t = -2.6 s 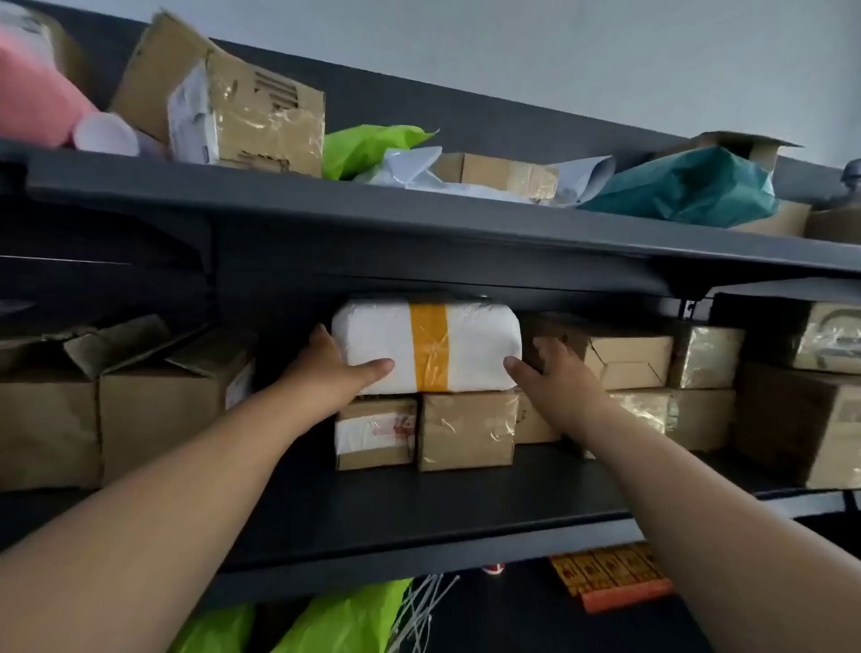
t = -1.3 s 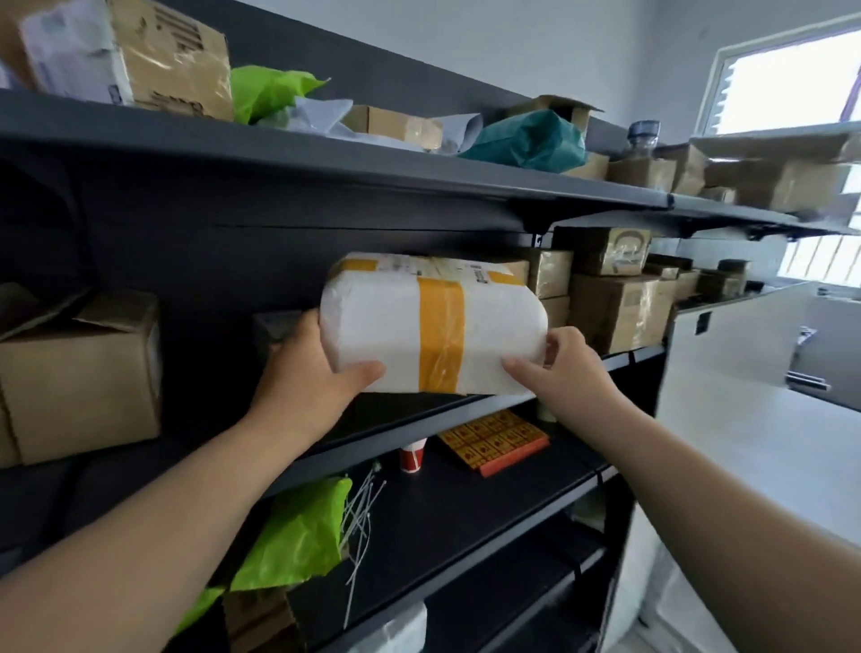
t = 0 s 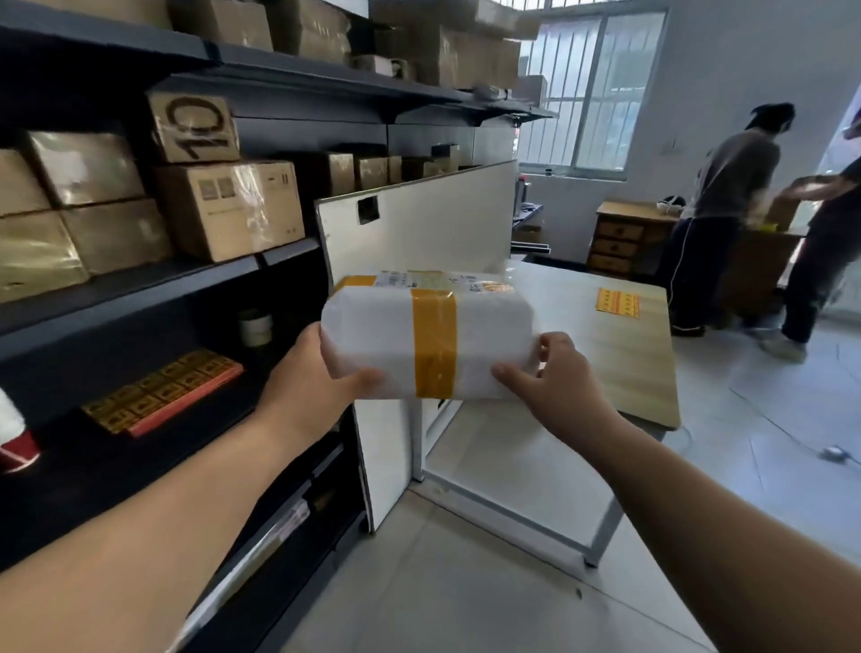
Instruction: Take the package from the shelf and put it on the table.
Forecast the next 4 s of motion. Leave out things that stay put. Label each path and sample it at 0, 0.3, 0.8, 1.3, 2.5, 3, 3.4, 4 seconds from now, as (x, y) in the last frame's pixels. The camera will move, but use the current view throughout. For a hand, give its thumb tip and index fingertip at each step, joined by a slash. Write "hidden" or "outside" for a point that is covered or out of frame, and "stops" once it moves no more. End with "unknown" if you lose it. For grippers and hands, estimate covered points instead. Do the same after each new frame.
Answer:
white parcel with orange tape: (428, 337) (474, 321) (488, 284) (489, 269) (501, 280) (494, 277) stops
left hand: (389, 368)/(349, 327) (441, 337)/(416, 308) (461, 279)/(445, 264) (475, 261)/(464, 252) (479, 280)/(474, 271) (481, 275)/(476, 259) (469, 256)/(463, 236) (411, 242)/(392, 213)
right hand: (494, 364)/(530, 342) (527, 338)/(556, 329) (517, 283)/(538, 278) (516, 269)/(531, 267) (514, 284)/(524, 283) (512, 276)/(522, 266) (495, 255)/(499, 243) (432, 231)/(424, 215)

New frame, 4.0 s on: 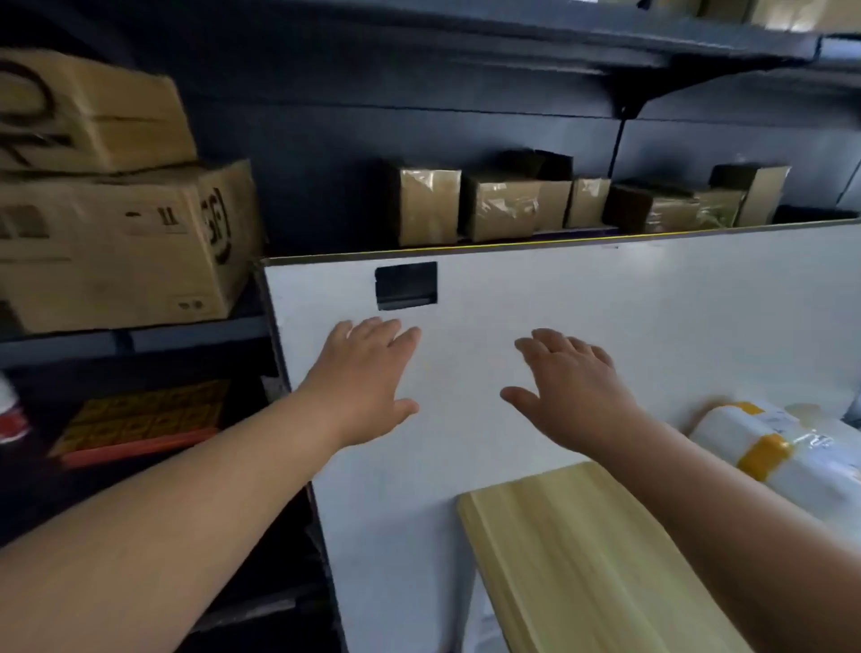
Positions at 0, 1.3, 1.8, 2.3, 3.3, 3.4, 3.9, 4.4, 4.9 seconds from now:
small cardboard box marked 10: (87, 114) (87, 114) (61, 122) (38, 112) outside outside outside outside outside
left hand: (424, 394)/(418, 314) outside outside outside outside outside outside outside outside
right hand: (499, 382)/(514, 332) outside/(0, 108) (67, 104)/(122, 63) outside/(86, 55) outside outside outside outside outside

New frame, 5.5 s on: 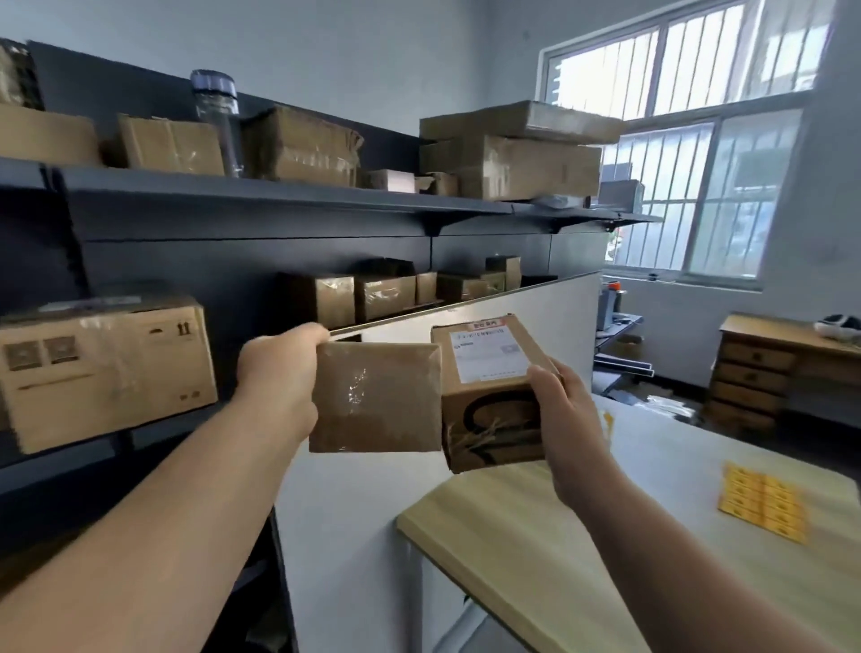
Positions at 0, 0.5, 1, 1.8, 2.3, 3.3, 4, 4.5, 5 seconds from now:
small cardboard box marked 10: (492, 393) (548, 435) (550, 453) (550, 445) (549, 446) (550, 433) stops
small taped cardboard box with small handwritten label: (377, 396) (461, 438) (485, 441) (515, 448) stops
large cardboard box with QR codes: (105, 372) (105, 372) (105, 372) (105, 372) (105, 372) (105, 372) (105, 372) (105, 372) (115, 355)
left hand: (331, 328)/(323, 332) (435, 388)/(439, 403) (464, 420)/(467, 421) (510, 459)/(505, 448) (519, 462)/(510, 446) (494, 431)/(474, 408) (327, 432)/(299, 382) (81, 434)/(7, 364) (27, 323)/outside
right hand: (532, 368)/(527, 353) (574, 418)/(576, 414) (568, 445)/(568, 446) (578, 442)/(569, 438) (572, 435)/(572, 435) (524, 417)/(523, 406) (371, 413)/(366, 386) (194, 397)/(205, 359) (165, 308)/(189, 304)

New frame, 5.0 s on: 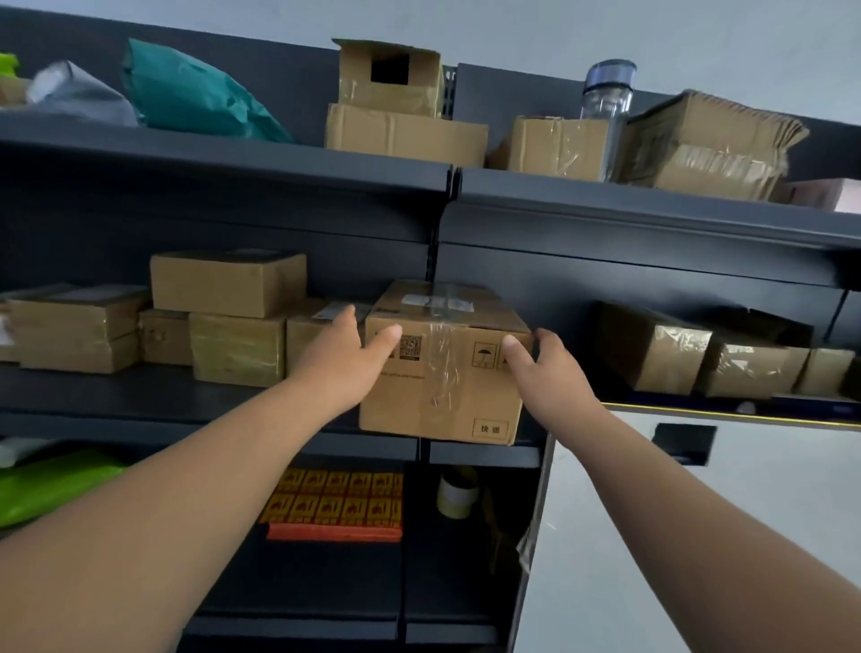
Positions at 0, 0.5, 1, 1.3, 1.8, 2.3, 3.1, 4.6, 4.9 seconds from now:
large cardboard box with QR codes: (444, 364) (444, 362) (426, 377) (399, 463) outside outside outside outside outside
left hand: (398, 322)/(354, 298) (396, 298)/(384, 309) (332, 328)/(340, 323) (248, 444)/(266, 403) outside outside outside outside/(720, 650) (562, 644)/(508, 517)
right hand: (505, 333)/(523, 331) (512, 309)/(515, 319) (519, 347)/(524, 339) (543, 491)/(537, 453) unknown

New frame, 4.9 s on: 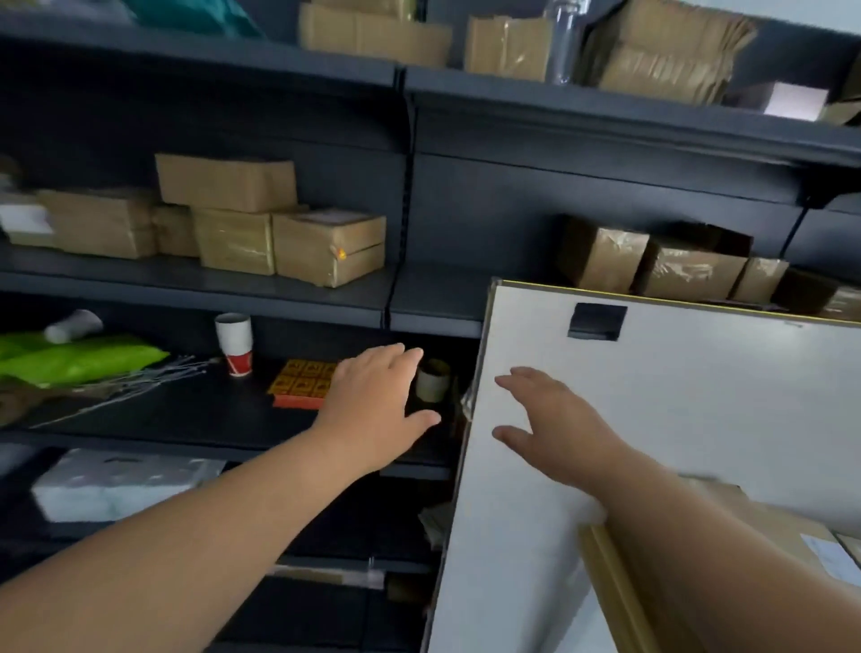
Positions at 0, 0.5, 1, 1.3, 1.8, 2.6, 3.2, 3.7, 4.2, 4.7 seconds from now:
cardboard box with headset drawing: (226, 183) (226, 183) (226, 183) (226, 183) (253, 195) (279, 199) (277, 203) (343, 206) (500, 264) (686, 381)
taped cardboard box with large shipping label: (330, 246) (330, 246) (330, 246) (327, 248) (336, 253) (327, 247) (316, 255) (385, 277) (530, 404) outside
left hand: (446, 405)/(423, 336) (270, 292)/(253, 228) (237, 232)/(213, 186) (213, 187)/(168, 148) (193, 157)/(160, 152) (186, 151)/(185, 163) (177, 158)/(176, 174) (229, 181)/(238, 177) (366, 242)/(383, 224) (561, 364)/(579, 333)
right hand: (491, 423)/(493, 368) (353, 301)/(367, 258) (323, 243)/(339, 222) (319, 218)/(348, 224) (326, 214)/(355, 244) (316, 208)/(339, 222) (312, 213)/(312, 224) (387, 242)/(386, 245) (605, 385)/(570, 391) outside

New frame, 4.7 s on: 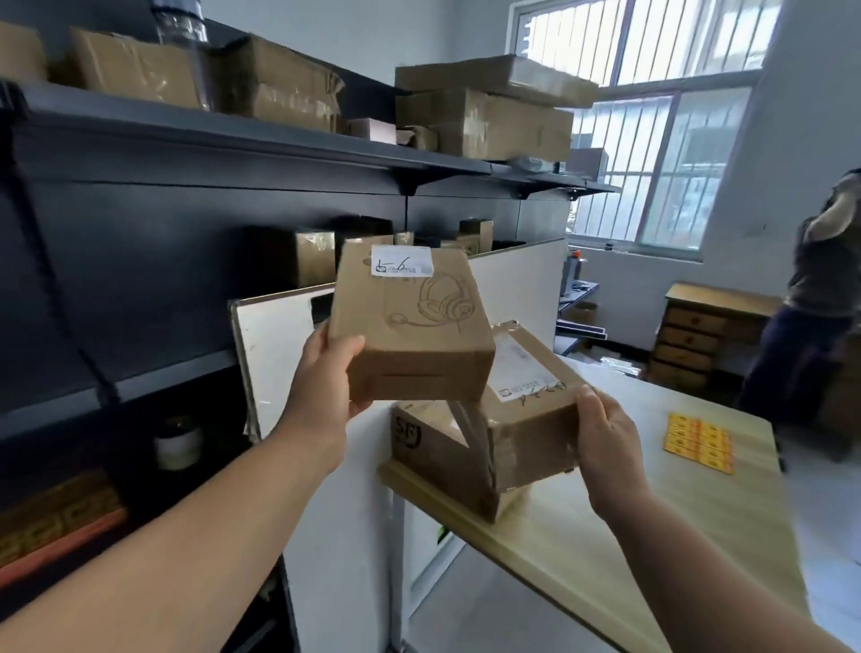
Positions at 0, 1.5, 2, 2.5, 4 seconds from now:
cardboard box with headset drawing: (410, 320) (513, 344) (499, 354) stops
taped cardboard box with large shipping label: (522, 407) (572, 346) (545, 347) (536, 354) (539, 339)
left hand: (354, 336)/(352, 312) (508, 341)/(492, 341) (499, 360)/(478, 359) (500, 367)/(478, 369) (464, 361)/(438, 335)
right hand: (584, 383)/(565, 388) (602, 336)/(597, 344) (571, 342)/(566, 347) (563, 347)/(558, 354) (501, 348)/(502, 335)

